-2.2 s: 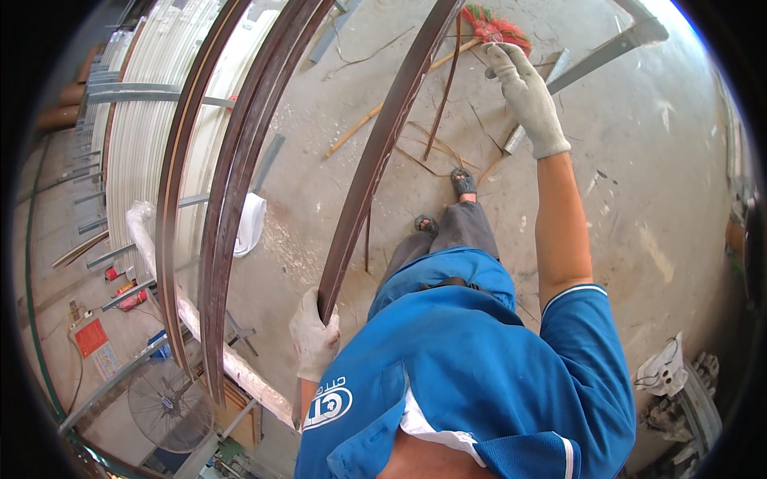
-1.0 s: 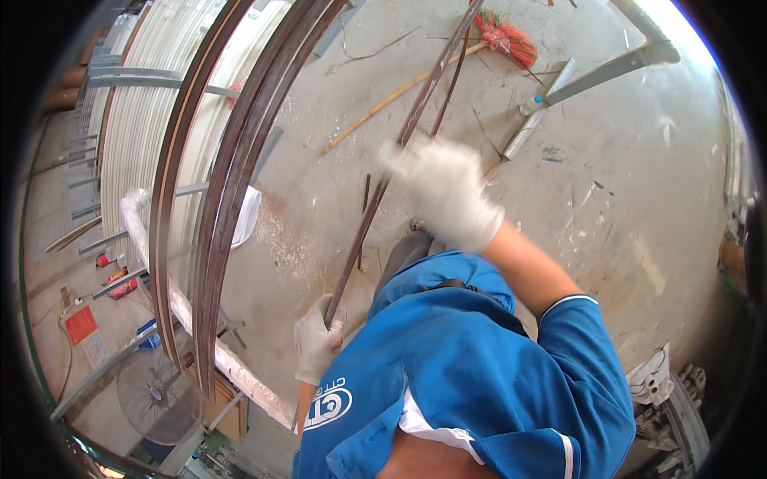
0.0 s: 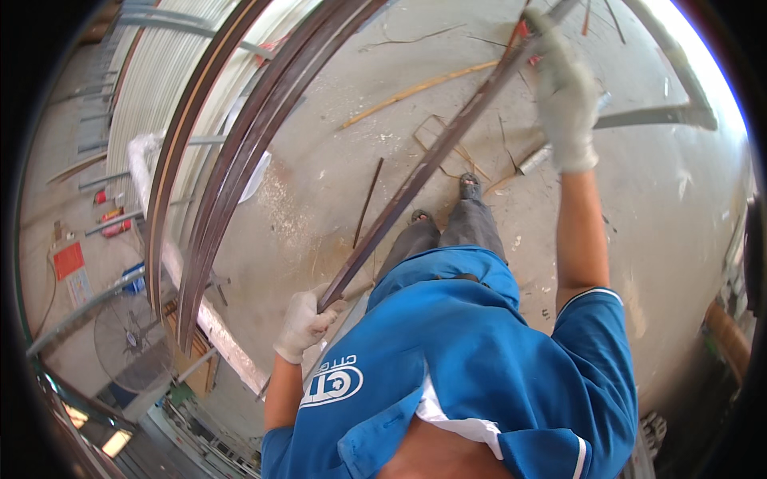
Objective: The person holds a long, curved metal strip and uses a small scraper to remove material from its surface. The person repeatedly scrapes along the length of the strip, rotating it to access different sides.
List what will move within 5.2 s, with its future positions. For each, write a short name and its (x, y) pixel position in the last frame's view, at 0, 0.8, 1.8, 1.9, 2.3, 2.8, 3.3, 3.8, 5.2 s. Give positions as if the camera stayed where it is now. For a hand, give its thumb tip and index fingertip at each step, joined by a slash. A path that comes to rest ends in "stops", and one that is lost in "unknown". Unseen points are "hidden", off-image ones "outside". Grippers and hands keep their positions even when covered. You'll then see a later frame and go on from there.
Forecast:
long dark brown strip: (434, 156) (393, 223) (306, 360) (310, 364) (317, 381) (319, 392) (328, 400) (337, 400) (340, 397)
small black scraper blade: hidden (493, 173) (339, 359) (351, 348) (351, 326) hidden hidden hidden hidden
left hand: (344, 305)/(341, 298) (309, 359)/(314, 352) (288, 380)/(306, 378) (284, 376)/(305, 380) (308, 387)/(318, 392) (308, 391)/(322, 391) (323, 397)/(339, 401) (335, 396)/(348, 401) (344, 390)/(356, 397)
right hand: (536, 67)/(518, 33) (492, 199)/(484, 172) (347, 363)/(329, 356) (360, 354)/(348, 345) (370, 327)/(339, 327) (322, 411)/(300, 413) (339, 415)/(320, 417) (324, 431)/(304, 433) (338, 431)/(322, 433)

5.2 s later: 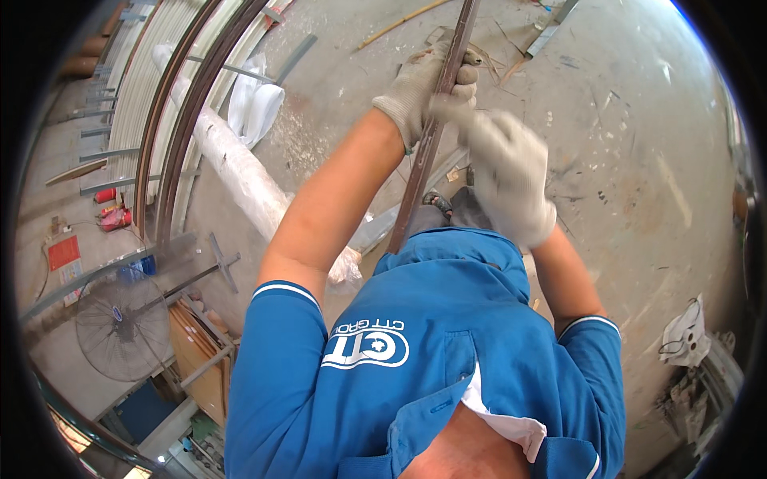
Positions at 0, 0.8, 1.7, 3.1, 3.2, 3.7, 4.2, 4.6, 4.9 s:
small black scraper blade: hidden hidden hidden hidden hidden (447, 184) (478, 167) (476, 176) (491, 153)
left hand: (450, 42)/(472, 59) (445, 40)/(453, 68) (438, 53)/(444, 63) (445, 59)/(439, 61) (446, 60)/(441, 62) (447, 61)/(439, 65) (443, 56)/(449, 65) (451, 56)/(454, 67) (454, 56)/(454, 64)
right hand: (455, 163)/(424, 134) (435, 183)/(442, 176) (434, 181)/(431, 181) (443, 181)/(442, 173) (438, 186)/(436, 177) (442, 177)/(450, 168) (445, 171)/(452, 162) (455, 173)/(456, 177) (458, 161)/(454, 168)

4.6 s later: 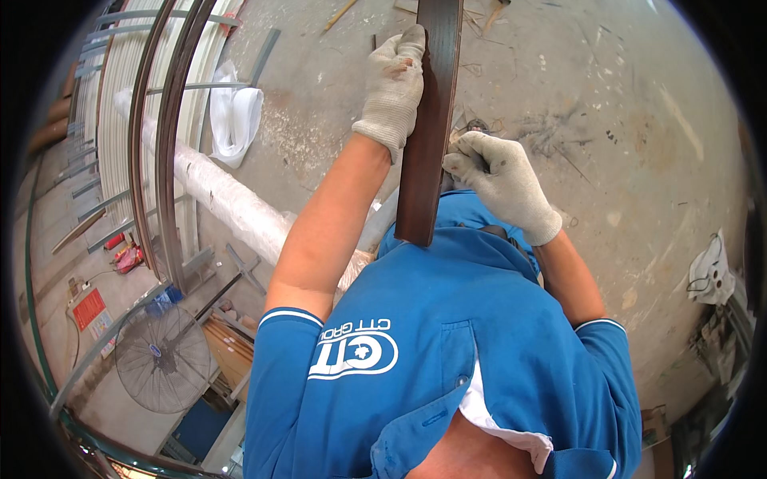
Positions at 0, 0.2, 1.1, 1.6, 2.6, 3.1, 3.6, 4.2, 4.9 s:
long dark brown strip: (431, 114) (436, 113) (430, 112) (432, 110) (429, 87) (400, 33) outside outside outside
small black scraper blade: (478, 160) (490, 133) (464, 158) (488, 153) (508, 42) (490, 28) outside outside hidden
left hand: (421, 29)/(428, 38) (424, 28)/(427, 35) (421, 28)/(425, 38) (416, 26)/(426, 39) (413, 34)/(427, 44) (378, 35)/(396, 46) (380, 59)/(400, 89) outside (363, 54)/(352, 44)
right hand: (454, 161)/(456, 164) (454, 149)/(451, 157) (460, 158)/(456, 143) (462, 149)/(454, 132) (467, 43)/(462, 47) (461, 23)/(452, 36) outside outside unknown

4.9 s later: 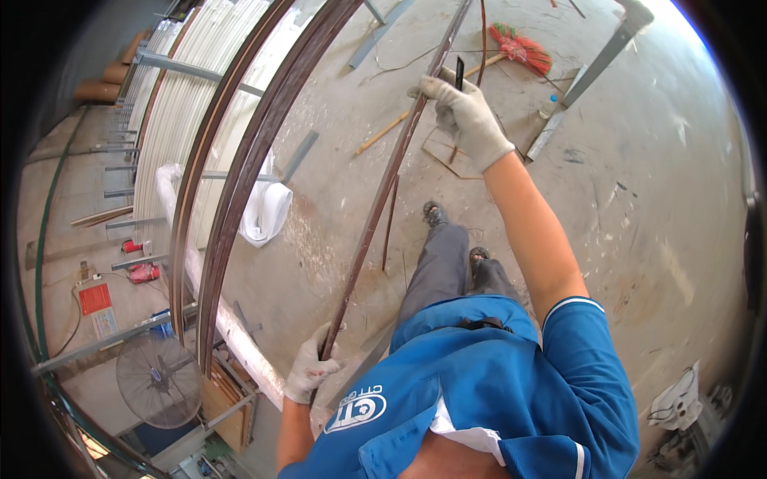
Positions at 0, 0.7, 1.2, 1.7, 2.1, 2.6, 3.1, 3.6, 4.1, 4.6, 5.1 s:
long dark brown strip: (394, 165) (385, 121) (380, 122) (387, 120) (390, 119) (397, 112) (401, 110) (399, 110) (399, 109) (409, 90) (433, 27)
small black scraper blade: (459, 74) (429, 104) (416, 114) (432, 84) (431, 98) (447, 111) (445, 117) (458, 102) (424, 113) (463, 86) (520, 66)
left hand: (341, 365)/(342, 330) (354, 182)/(371, 201) (329, 177)/(354, 204) (328, 181)/(357, 212) (331, 183)/(358, 207) (341, 177)/(366, 210) (356, 176)/(370, 207) (351, 177)/(371, 203) (353, 174)/(369, 206) (351, 154)/(381, 177) (386, 125)/(392, 116)
right hand: (420, 84)/(421, 79) (395, 121)/(398, 110) (379, 127)/(379, 113) (395, 103)/(396, 94) (395, 112)/(391, 107) (414, 120)/(409, 115) (421, 119)/(417, 117) (432, 100)/(432, 97) (422, 110)/(418, 94) (439, 83)/(440, 75) (499, 58)/(491, 59)

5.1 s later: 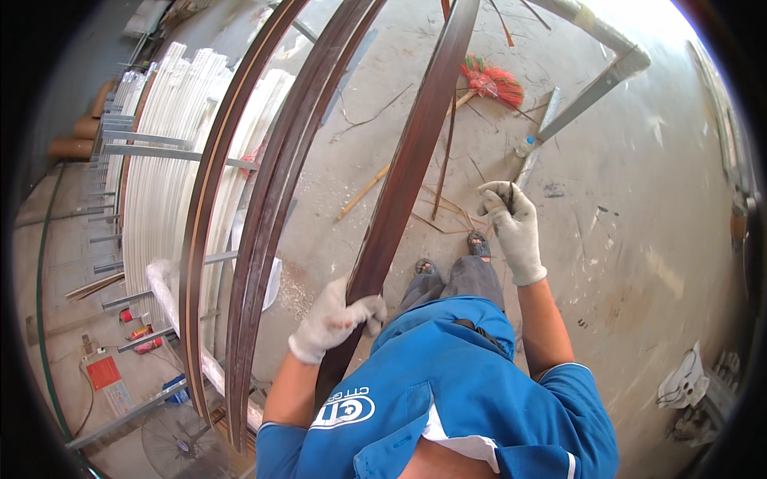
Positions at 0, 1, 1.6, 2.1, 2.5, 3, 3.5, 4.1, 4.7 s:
long dark brown strip: (413, 156) (407, 177) (429, 121) (422, 120) (435, 98) (457, 80) (460, 76) (456, 81) (441, 82)
small black scraper blade: (511, 199) (470, 88) (451, 142) (473, 59) (473, 66) (515, 37) (509, 22) (502, 15) (500, 31)
left hand: (382, 305)/(383, 274) (352, 361)/(337, 340) (410, 228)/(393, 206) (365, 318)/(353, 300) (426, 173)/(407, 159) (438, 176)/(409, 147) (442, 176)/(403, 158) (432, 194)/(403, 155) (427, 177)/(415, 188)
right hand: (488, 191)/(479, 190) (436, 87)/(433, 90) (414, 146)/(419, 131) (440, 58)/(438, 61) (440, 69)/(440, 69) (516, 33)/(502, 37) (509, 13)/(500, 18) (499, 10)/(490, 13) (500, 27)/(496, 25)

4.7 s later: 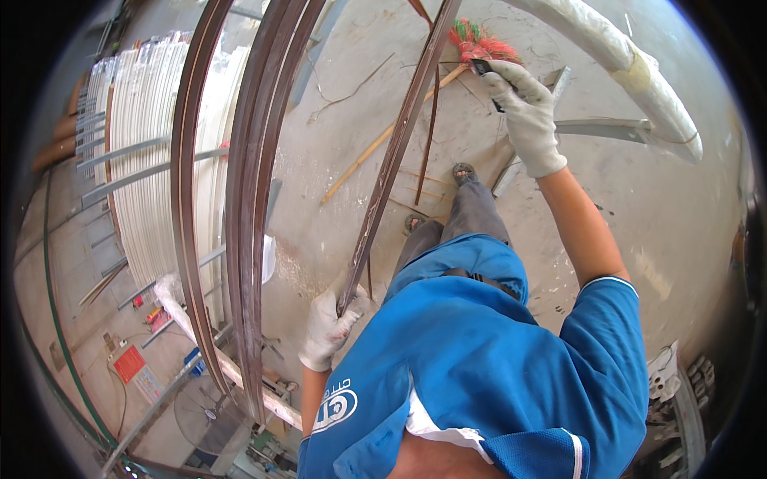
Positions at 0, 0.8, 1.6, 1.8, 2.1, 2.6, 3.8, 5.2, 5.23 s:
long dark brown strip: (397, 146) (421, 159) (423, 153) (423, 155) (426, 157) (424, 157) (401, 205) (406, 220) (406, 219)
small black scraper blade: (485, 77) (493, 85) (482, 71) (498, 64) (511, 81) (518, 68) (442, 219) (435, 246) (435, 246)
left hand: (368, 300)/(360, 299) (386, 298)/(359, 260) (386, 293)/(352, 259) (387, 293)/(352, 259) (389, 292)/(353, 259) (394, 289)/(358, 258) (395, 301)/(366, 263) (402, 293)/(358, 252) (403, 292)/(358, 252)
right hand: (486, 74)/(483, 62) (488, 73)/(475, 69) (480, 67)/(473, 58) (498, 59)/(487, 52) (505, 59)/(496, 51) (488, 70)/(477, 67) (436, 228)/(427, 232) (419, 259)/(419, 259) (419, 259)/(420, 259)

